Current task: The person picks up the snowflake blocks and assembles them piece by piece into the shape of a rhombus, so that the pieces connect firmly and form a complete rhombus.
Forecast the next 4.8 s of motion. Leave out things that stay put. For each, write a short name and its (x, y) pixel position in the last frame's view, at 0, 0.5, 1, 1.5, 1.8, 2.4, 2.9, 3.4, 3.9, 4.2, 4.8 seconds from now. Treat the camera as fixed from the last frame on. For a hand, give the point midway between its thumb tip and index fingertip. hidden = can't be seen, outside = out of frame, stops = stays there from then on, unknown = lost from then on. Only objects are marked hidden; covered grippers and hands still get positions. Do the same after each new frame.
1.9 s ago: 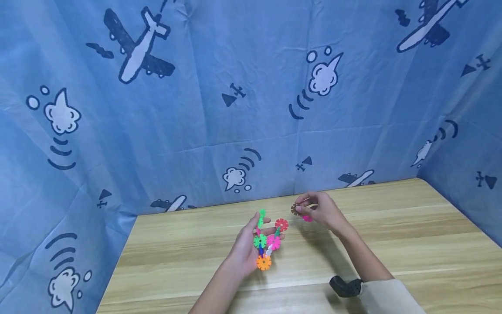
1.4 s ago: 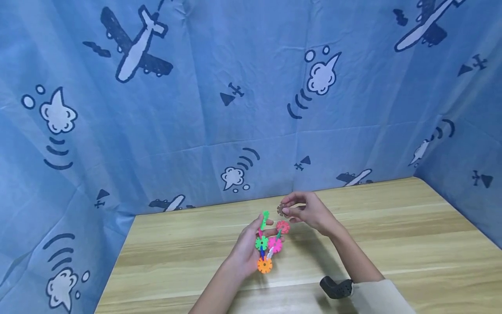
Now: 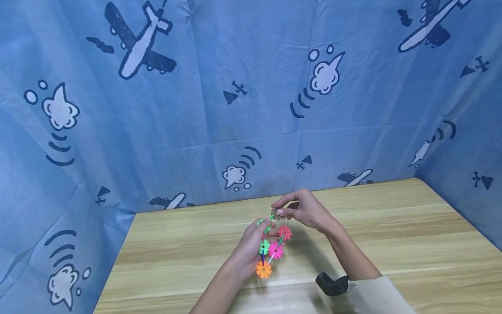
multicolored snowflake block assembly: (270, 248) (269, 250) (266, 246) (270, 243) (271, 243) (271, 244) (271, 246) (275, 250) (279, 253) stops
gray-brown snowflake block: (276, 214) (274, 216) (267, 212) (262, 212) (262, 212) (261, 213) (263, 216) (268, 220) (272, 222) stops
pink snowflake block: (307, 218) (307, 218) (307, 218) (307, 218) (307, 216) (308, 214) (300, 215) (296, 211) (290, 209) (286, 209) (280, 213)
left hand: (282, 221) (281, 224) (274, 220) (272, 221) (273, 219) (273, 216) (273, 216) (278, 220) (282, 222) stops
right hand: (284, 211) (281, 213) (286, 203) (303, 208) (309, 213) (311, 217) (310, 212) (305, 207) (298, 205) (296, 206) (290, 211)

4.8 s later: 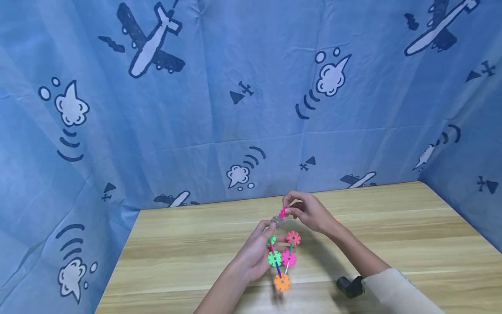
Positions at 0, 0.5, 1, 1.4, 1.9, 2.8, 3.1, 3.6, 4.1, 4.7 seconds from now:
multicolored snowflake block assembly: (282, 253) (281, 253) (280, 254) (277, 256) (280, 253) (281, 256) (282, 257) (285, 261) stops
gray-brown snowflake block: (277, 222) (276, 222) (276, 225) (277, 227) (274, 225) (271, 226) (273, 227) (277, 230) stops
pink snowflake block: (283, 213) (282, 214) (281, 217) (281, 219) (276, 215) (272, 217) (274, 217) (277, 219) stops
pale yellow snowflake block: hidden hidden hidden hidden hidden (317, 213) (317, 215) (305, 211) (296, 212) (286, 213)
right hand: (293, 211) (292, 212) (290, 214) (289, 216) (294, 208) (325, 215) (325, 214) (314, 210) (304, 210) (295, 210)

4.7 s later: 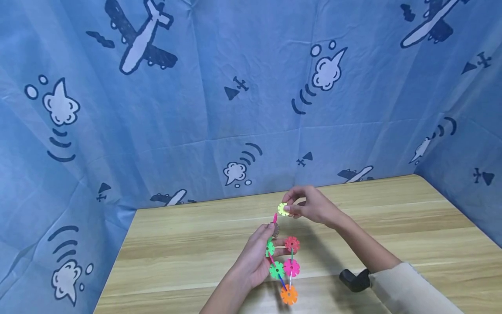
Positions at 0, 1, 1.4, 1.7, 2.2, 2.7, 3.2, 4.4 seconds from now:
yellow-green snowflake block: hidden hidden hidden hidden (316, 208) (315, 209) (309, 209) (291, 222)
right hand: (292, 207) (287, 214) (284, 210) (295, 200) (316, 208) (320, 212) (317, 210) (301, 223)

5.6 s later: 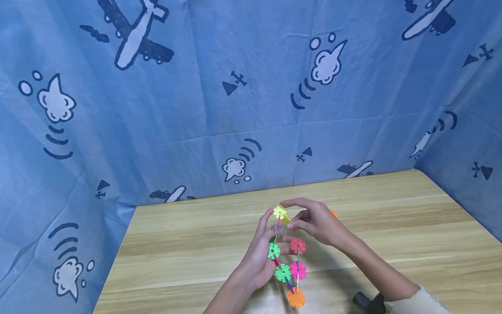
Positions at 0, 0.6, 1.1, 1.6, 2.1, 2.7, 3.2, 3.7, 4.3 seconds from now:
orange snowflake block: hidden (328, 211) (323, 214) (324, 213) (309, 218) (298, 225) (293, 229) stops
right hand: (293, 216) (321, 211) (330, 209) (329, 215) (318, 218) (307, 226) (303, 229) (302, 227) (300, 224)

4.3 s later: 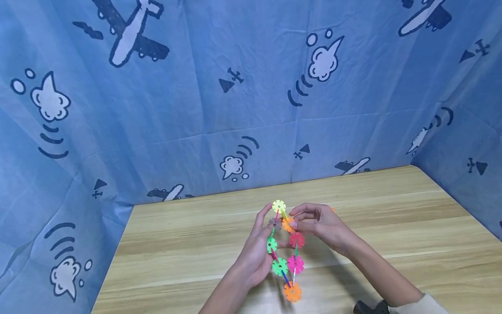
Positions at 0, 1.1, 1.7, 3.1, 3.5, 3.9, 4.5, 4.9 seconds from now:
orange snowflake block: (333, 210) (328, 210) (328, 214) (299, 229) (297, 232) stops
right hand: (298, 222) (336, 212) (334, 216) (309, 232) (309, 235) (307, 236) (309, 239) (309, 240)

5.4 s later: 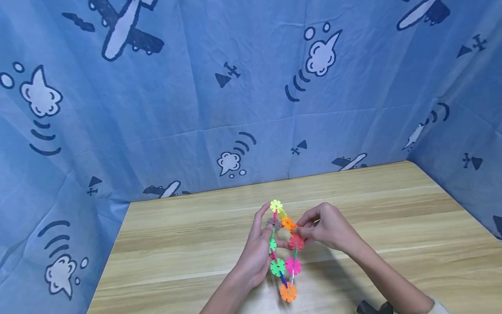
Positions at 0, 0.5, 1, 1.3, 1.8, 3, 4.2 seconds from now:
multicolored snowflake block assembly: (284, 252) (282, 251) (280, 250) (279, 248) (279, 248) (277, 245) (273, 242)
gray-brown snowflake block: (275, 223) (271, 223) (270, 224) (267, 222) (266, 222) (264, 219) (261, 218)
pink snowflake block: (275, 215) (271, 214) (270, 215) (268, 213) (267, 212) (265, 211) (262, 209)
pale yellow snowflake block: (276, 206) (272, 205) (270, 206) (268, 204) (267, 202) (265, 201) (263, 199)
yellow-green snowflake block: (282, 215) (279, 213) (277, 213) (275, 211) (274, 209) (271, 208) (269, 206)
orange snowflake block: (287, 222) (284, 221) (282, 221) (280, 219) (280, 217) (277, 216) (274, 213)
orange snowflake block: (294, 229) (290, 229) (288, 229) (287, 227) (288, 227) (284, 225) (281, 223)
right hand: (303, 233) (299, 230) (297, 229) (296, 223) (295, 222) (292, 222) (292, 228)

